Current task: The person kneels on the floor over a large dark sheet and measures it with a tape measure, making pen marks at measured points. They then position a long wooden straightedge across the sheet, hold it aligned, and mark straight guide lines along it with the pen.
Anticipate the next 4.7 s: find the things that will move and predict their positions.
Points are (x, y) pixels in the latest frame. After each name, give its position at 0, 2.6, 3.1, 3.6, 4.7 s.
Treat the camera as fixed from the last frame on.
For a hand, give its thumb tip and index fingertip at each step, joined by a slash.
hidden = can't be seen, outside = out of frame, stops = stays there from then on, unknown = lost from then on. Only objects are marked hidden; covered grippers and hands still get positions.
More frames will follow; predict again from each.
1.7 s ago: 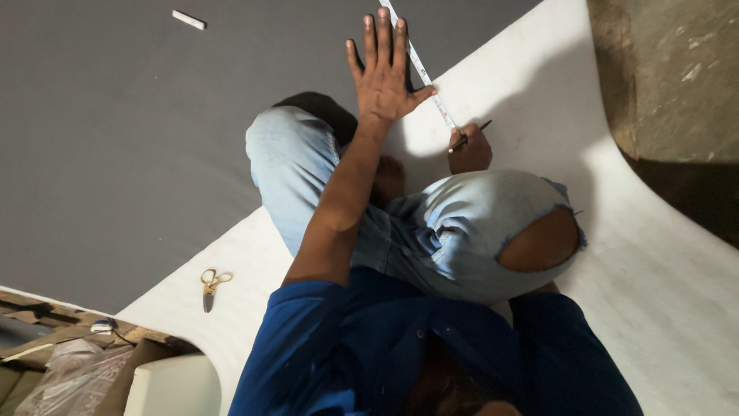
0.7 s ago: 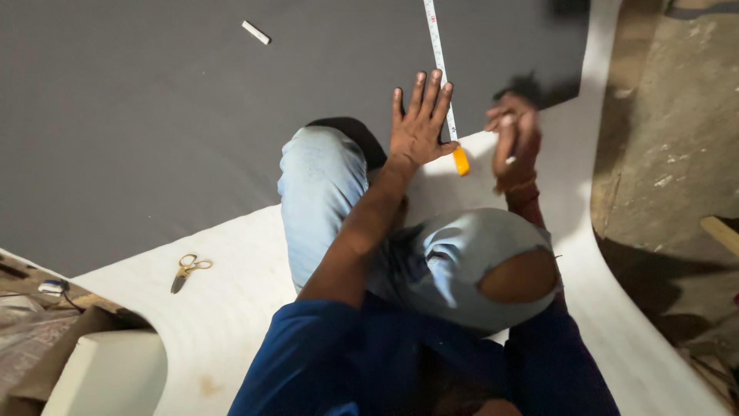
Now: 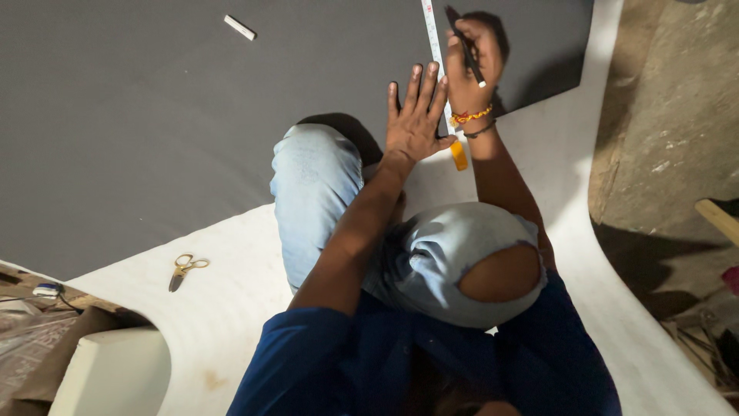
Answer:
yellow tape measure: (447, 110) (446, 48) (447, 48) (439, 24) (443, 93)
left hand: (456, 143)/(443, 77) (459, 142)/(452, 78) (460, 140)/(452, 77) (454, 127)/(445, 64) (454, 109)/(450, 106)

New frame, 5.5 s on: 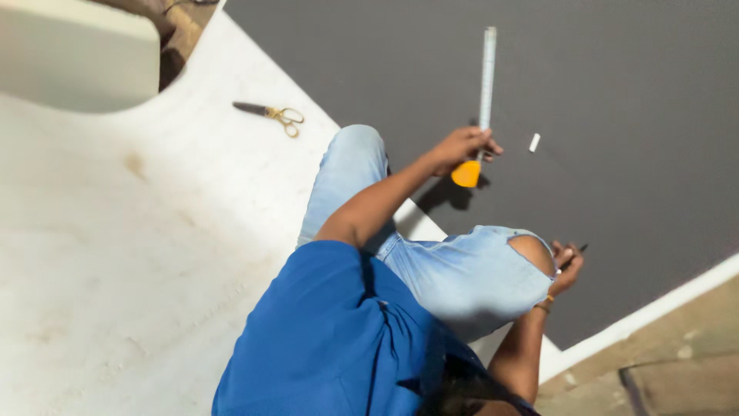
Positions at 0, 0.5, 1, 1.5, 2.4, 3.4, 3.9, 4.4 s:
yellow tape measure: (469, 171) (390, 136) (390, 144) (390, 152) (445, 142) (421, 164) (407, 176) (412, 175)
black pen: (572, 259) (569, 184) (517, 121) (434, 131) (520, 97) (452, 143) (425, 142) (437, 132)
left hand: (491, 130)/(494, 147) (389, 110)/(402, 116) (298, 158)/(285, 155) (394, 158)/(383, 123) (402, 179)/(401, 182) (391, 200)/(384, 202) stops
right hand: (569, 250)/(565, 245) (558, 176)/(559, 174) (503, 123)/(505, 122) (421, 140)/(422, 131) (492, 89)/(504, 82) (433, 142)/(439, 142) (417, 161)/(413, 153) (443, 151)/(435, 146)

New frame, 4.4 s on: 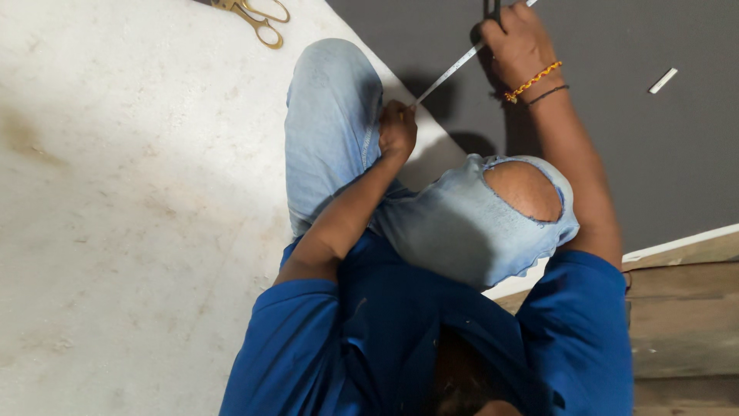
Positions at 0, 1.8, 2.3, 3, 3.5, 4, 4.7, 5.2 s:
yellow tape measure: (445, 76) (502, 35) (517, 24) (480, 55) (474, 56) (477, 51) outside (229, 72)
black pen: (498, 12) hidden hidden (632, 19) (602, 9) (620, 20) (592, 86) (596, 80)
left hand: (414, 103)/(404, 105) (410, 112)/(400, 116) (410, 112)/(400, 116) (406, 116)/(396, 119) (405, 114)/(394, 118) (406, 116)/(395, 118) (389, 50)/(389, 49) (243, 51)/(218, 52)

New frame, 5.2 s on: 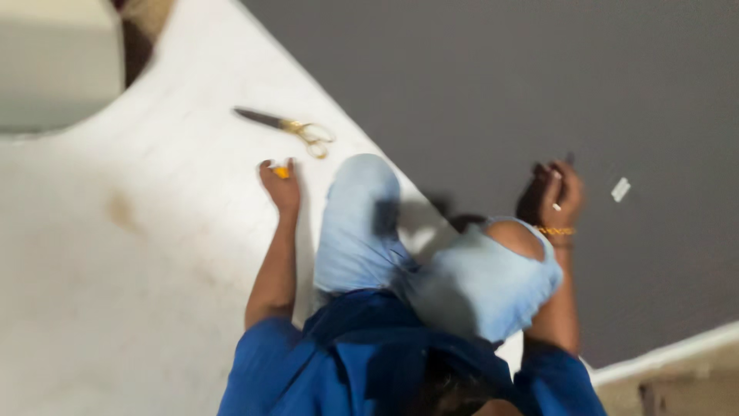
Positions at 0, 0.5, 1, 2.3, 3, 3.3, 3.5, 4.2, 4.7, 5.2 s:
yellow tape measure: (281, 172) (298, 207) stops
black pen: (562, 185) (521, 85) (496, 112) (492, 83) (492, 85) (494, 87) (501, 94) (515, 96) (520, 96) (502, 92)
long wooden straightedge: hidden hidden hidden outside outside outside outside (273, 19) (280, 13) outside
left hand: (292, 160)/(273, 160) (255, 30)/(244, 26) outside outside (288, 0)/outside (289, 1)/outside outside (272, 40)/(258, 20) stops
right hand: (554, 171)/(552, 163) (519, 94)/(512, 79) (492, 117)/(485, 102) (490, 92)/(481, 79) (490, 91)/(481, 81) (491, 100)/(484, 83) (497, 106)/(491, 90) (513, 106)/(507, 98) (518, 111)/(511, 101) (497, 102)/(491, 86)

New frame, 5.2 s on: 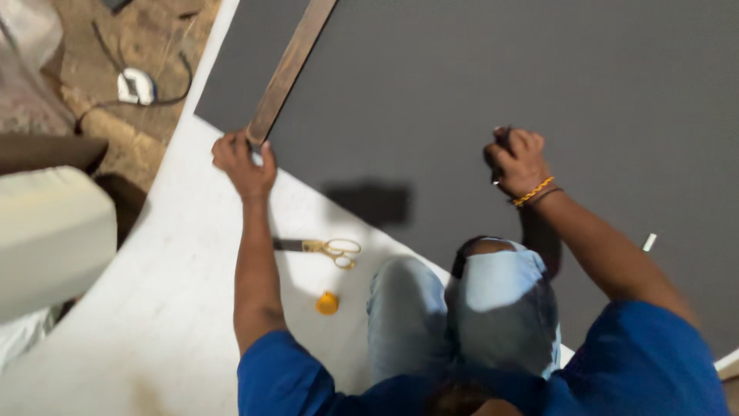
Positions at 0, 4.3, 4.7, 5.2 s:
black pen: (501, 154) (369, 118) (290, 149) (405, 27)
long wooden straightedge: (293, 67) hidden (301, 82) (291, 91)
right hand: (498, 162)/(490, 150) (353, 114)/(350, 105) (287, 153)/(283, 144) (386, 25)/(387, 29)

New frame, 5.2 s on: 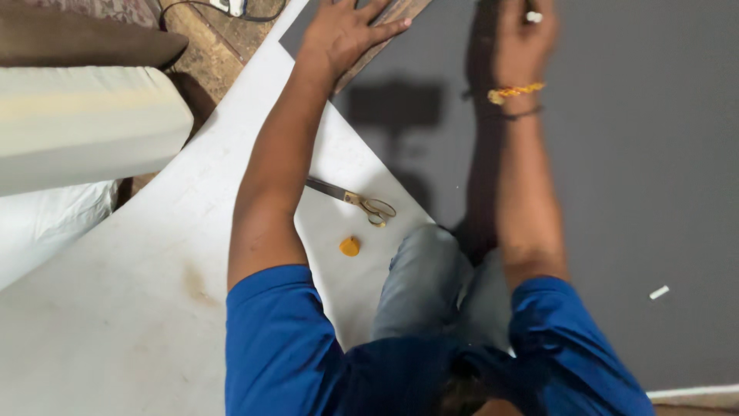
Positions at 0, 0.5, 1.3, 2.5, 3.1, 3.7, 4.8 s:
black pen: (531, 9) (660, 181) (614, 281) (546, 270) (537, 280) (543, 322) (486, 274)
long wooden straightedge: (381, 37) (368, 23) (589, 156) (589, 197) (528, 218) (503, 231) (561, 219)
left hand: (362, 41)/(406, 20) (359, 53)/(342, 23) (509, 233)/(501, 216) (510, 247)/(507, 229) (498, 251)/(493, 227) (477, 264)/(470, 245) (520, 231)/(517, 215)
right hand: (512, 0)/(510, 2) (641, 201)/(649, 188) (595, 279)/(610, 274) (530, 272)/(542, 266) (521, 283)/(534, 277) (528, 326)/(533, 315) (480, 284)/(481, 274)

